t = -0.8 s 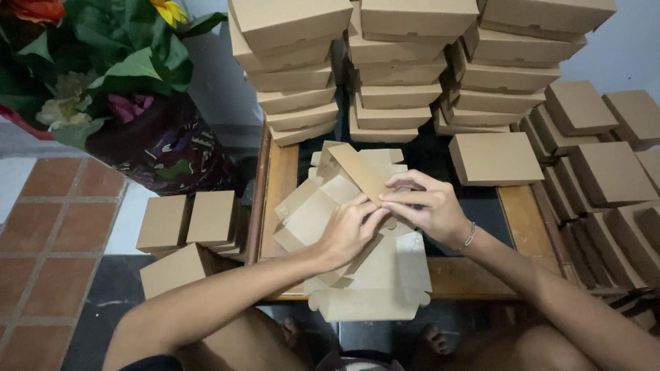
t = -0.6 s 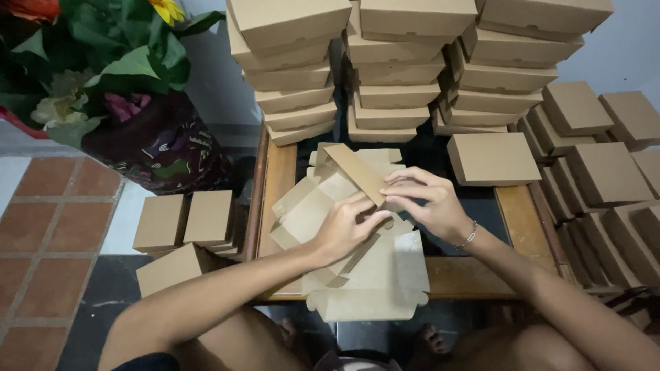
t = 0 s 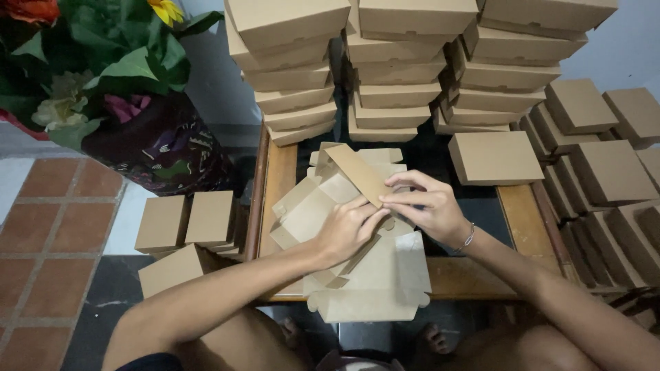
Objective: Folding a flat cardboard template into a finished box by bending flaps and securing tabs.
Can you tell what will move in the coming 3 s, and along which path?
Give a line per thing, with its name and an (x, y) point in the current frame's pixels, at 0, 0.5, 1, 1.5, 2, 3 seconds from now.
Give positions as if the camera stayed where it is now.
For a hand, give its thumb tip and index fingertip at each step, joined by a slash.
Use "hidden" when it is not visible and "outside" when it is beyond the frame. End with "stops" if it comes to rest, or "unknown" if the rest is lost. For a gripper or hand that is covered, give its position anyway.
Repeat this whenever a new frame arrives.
partly folded brown cardboard box: (330, 208) (328, 209) (351, 227) (359, 254) (386, 249) (356, 252)
left hand: (387, 210)/(385, 218) (389, 203)/(383, 215) (370, 188)/(379, 208) (373, 196)/(395, 197) (374, 217)/(389, 185) (370, 195)/(356, 209)
right hand: (386, 203)/(379, 199) (384, 196)/(379, 189) (383, 215)/(384, 183) (394, 224)/(391, 189) (399, 187)/(381, 174) (389, 200)/(385, 178)

